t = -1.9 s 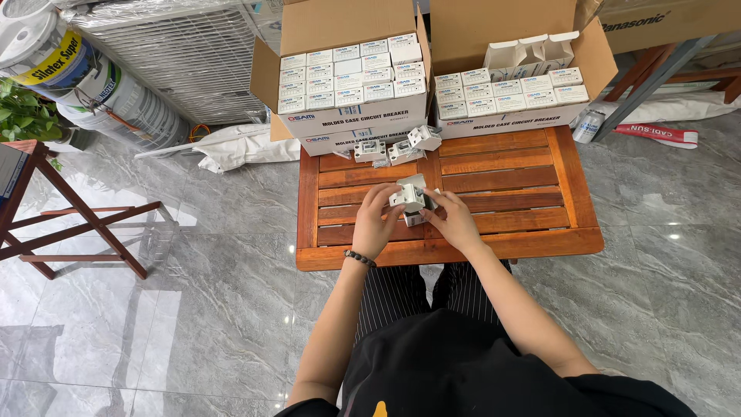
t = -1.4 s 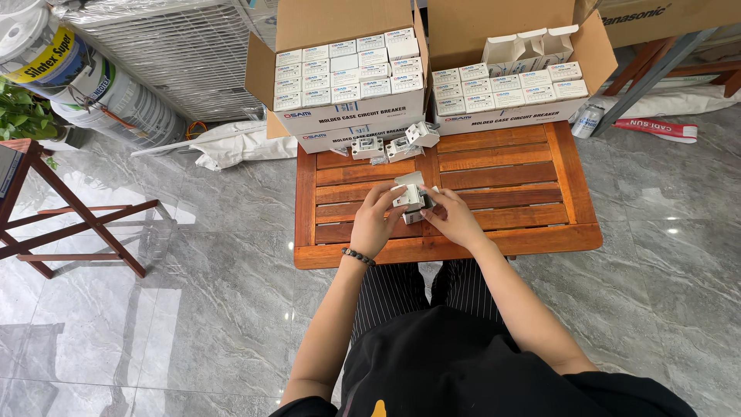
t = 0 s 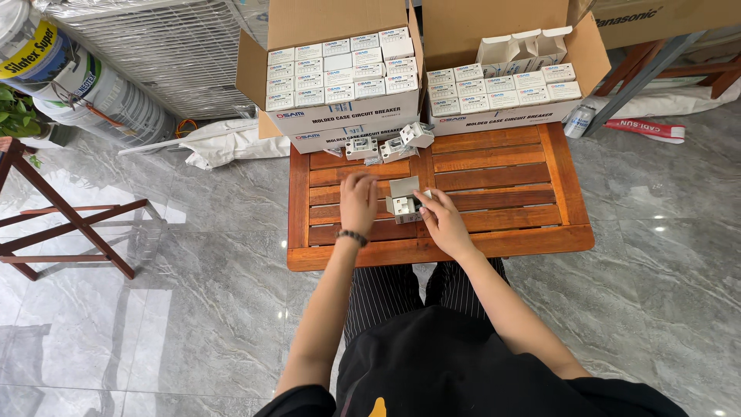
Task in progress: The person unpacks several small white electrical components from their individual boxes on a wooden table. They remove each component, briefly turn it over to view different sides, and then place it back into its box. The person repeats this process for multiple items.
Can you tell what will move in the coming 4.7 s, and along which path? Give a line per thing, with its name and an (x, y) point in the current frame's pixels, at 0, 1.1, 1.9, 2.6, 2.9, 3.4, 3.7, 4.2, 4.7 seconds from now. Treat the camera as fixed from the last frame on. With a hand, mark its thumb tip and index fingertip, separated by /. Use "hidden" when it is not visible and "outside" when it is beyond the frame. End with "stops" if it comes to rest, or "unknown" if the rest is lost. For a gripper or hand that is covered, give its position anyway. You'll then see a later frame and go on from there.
small clear bag of screws: hidden (361, 185) (401, 225) (420, 227) (424, 220) (426, 218) (429, 218) (417, 206) (414, 222)
left hand: (373, 181)/(377, 180) (357, 191)/(351, 179) (419, 227)/(394, 197) (421, 223)/(421, 214) (418, 220)/(413, 214) (417, 226)/(414, 210) (416, 219)/(414, 216) (414, 220)/(414, 220) (402, 211)/(403, 213)
right hand: (422, 204)/(413, 187) (422, 221)/(416, 211) (405, 228)/(407, 220) (419, 220)/(429, 191) (415, 226)/(419, 210) (428, 218)/(439, 193) (424, 222)/(436, 189) (425, 217)/(426, 211) (423, 228)/(424, 211)

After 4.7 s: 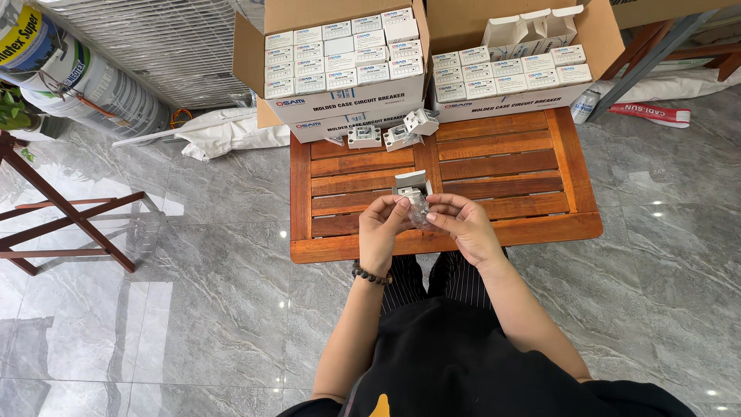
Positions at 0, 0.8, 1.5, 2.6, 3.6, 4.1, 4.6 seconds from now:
small clear bag of screws: (418, 210) (430, 215) (424, 203) (419, 191) hidden hidden hidden
left hand: (406, 199)/(407, 201) (419, 206)/(423, 204) (420, 203)/(422, 199) (414, 189)/(408, 191) (389, 193)/(391, 182) (403, 194)/(387, 164) (403, 203)/(410, 192)
right hand: (427, 216)/(428, 199) (434, 213)/(443, 183) (431, 207)/(429, 195) (430, 202)/(426, 185) (426, 198)/(419, 189) (423, 195)/(429, 168) (422, 200)/(419, 183)

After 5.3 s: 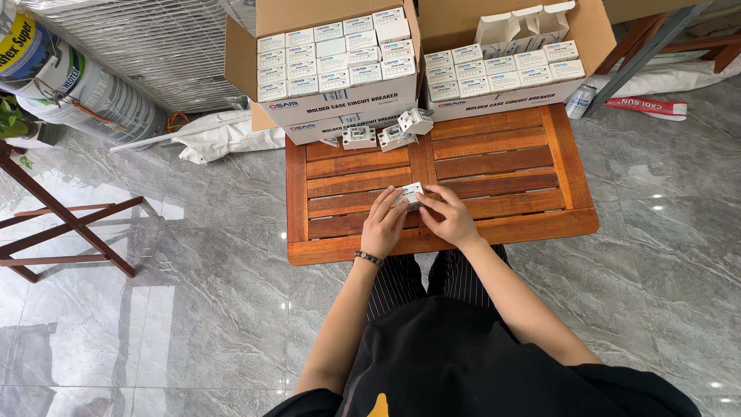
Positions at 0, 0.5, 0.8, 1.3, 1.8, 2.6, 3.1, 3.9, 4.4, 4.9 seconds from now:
small white product box: (409, 196) (408, 195) (437, 182) (507, 29) (497, 35) (494, 51) stops
small white product box: (494, 34) (494, 34) (494, 34) (494, 34) (494, 34) (494, 34) (494, 34) (522, 21) (427, 175) (420, 180)
left hand: (405, 208)/(409, 200) (400, 207)/(405, 197) (398, 199)/(390, 190) (398, 201)/(392, 191) (396, 202)/(389, 192) (394, 205)/(387, 195) (395, 204)/(389, 193) (394, 206)/(389, 195) (396, 209)/(390, 197) (391, 203)/(387, 190)
right hand: (420, 207)/(414, 194) (408, 208)/(413, 189) (436, 186)/(427, 169) (518, 28)/(515, 28) (505, 34)/(504, 26) (493, 62)/(495, 53) (502, 52)/(499, 41) (571, 0)/(567, 4) (439, 169)/(440, 162) (421, 173)/(432, 172)

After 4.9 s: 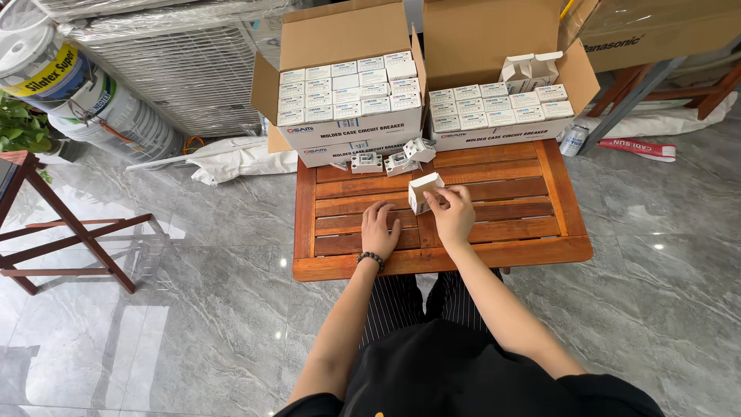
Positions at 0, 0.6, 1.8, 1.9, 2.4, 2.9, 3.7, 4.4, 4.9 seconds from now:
white circuit breaker: (367, 162) (367, 162) (425, 222) (424, 221) (429, 223) (427, 225) (424, 225) (428, 223) (422, 225)
left hand: (396, 219)/(393, 207) (369, 182)/(364, 152) (419, 235)/(406, 209) (418, 233)/(408, 208) (423, 239)/(412, 213) (414, 237)/(400, 208) (409, 238)/(396, 216) (415, 239)/(403, 213) (437, 240)/(400, 205)
right hand: (426, 190)/(436, 190) (441, 218)/(442, 207) (444, 216)/(439, 197) (442, 220)/(439, 196) (451, 216)/(442, 199) (446, 237)/(445, 201) (438, 233)/(445, 204) (450, 229)/(447, 199) (441, 237)/(445, 208)

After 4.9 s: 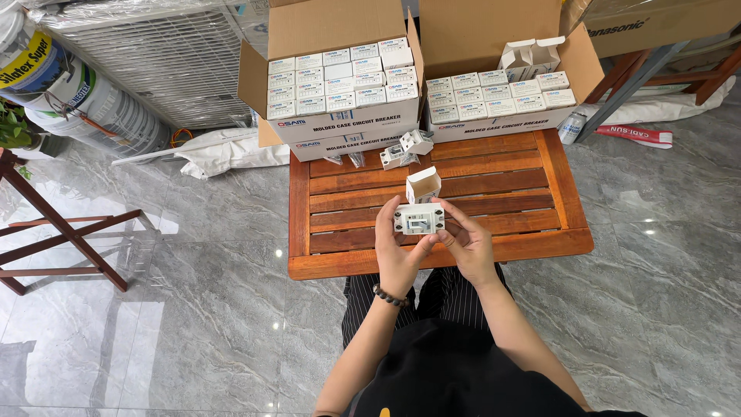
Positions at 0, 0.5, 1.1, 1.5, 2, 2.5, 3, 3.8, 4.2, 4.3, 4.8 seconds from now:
left hand: (435, 235)/(396, 199) (413, 224)/(399, 200) (395, 219)/(407, 210) (423, 231)/(401, 221) (399, 222)/(414, 204) (412, 236)/(404, 201) (398, 230)/(398, 206) (399, 232)/(398, 205) (401, 233)/(400, 206) (412, 242)/(403, 207) (413, 237)/(409, 214)
right hand: (439, 231)/(442, 202) (436, 234)/(440, 205) (438, 231)/(441, 203) (433, 234)/(435, 207) (433, 234)/(436, 207) (449, 224)/(455, 199) (452, 227)/(450, 201) (456, 223)/(453, 213) (453, 222)/(454, 221) (455, 221)/(458, 222) (456, 217)/(461, 228)

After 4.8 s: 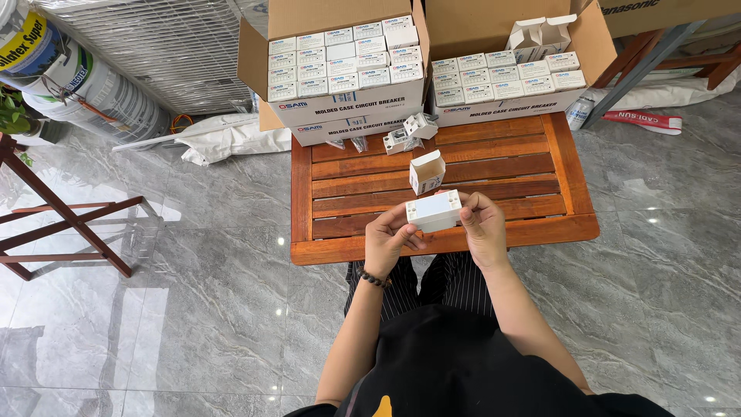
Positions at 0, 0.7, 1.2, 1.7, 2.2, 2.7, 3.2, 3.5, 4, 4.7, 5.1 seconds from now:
white circuit breaker: (434, 211) (427, 207) (422, 217) (418, 219) (421, 213) (429, 205) (425, 214) (423, 214) (424, 215) (435, 213) (431, 214)
left hand: (416, 224)/(411, 200) (402, 209)/(417, 199) (402, 210)/(427, 206) (400, 210)/(427, 209) (394, 208)/(415, 201) (416, 217)/(400, 193) (437, 228)/(404, 214) (426, 219)/(399, 213) (397, 208)/(399, 193) (431, 229)/(419, 197) (431, 228)/(420, 198)
right hand: (460, 204)/(465, 215) (445, 211)/(456, 202) (427, 227)/(437, 199) (423, 227)/(423, 216) (440, 217)/(443, 206) (455, 206)/(450, 194) (446, 207)/(435, 202) (450, 205)/(440, 192) (448, 206)/(444, 194) (442, 217)/(444, 183) (458, 204)/(440, 185)

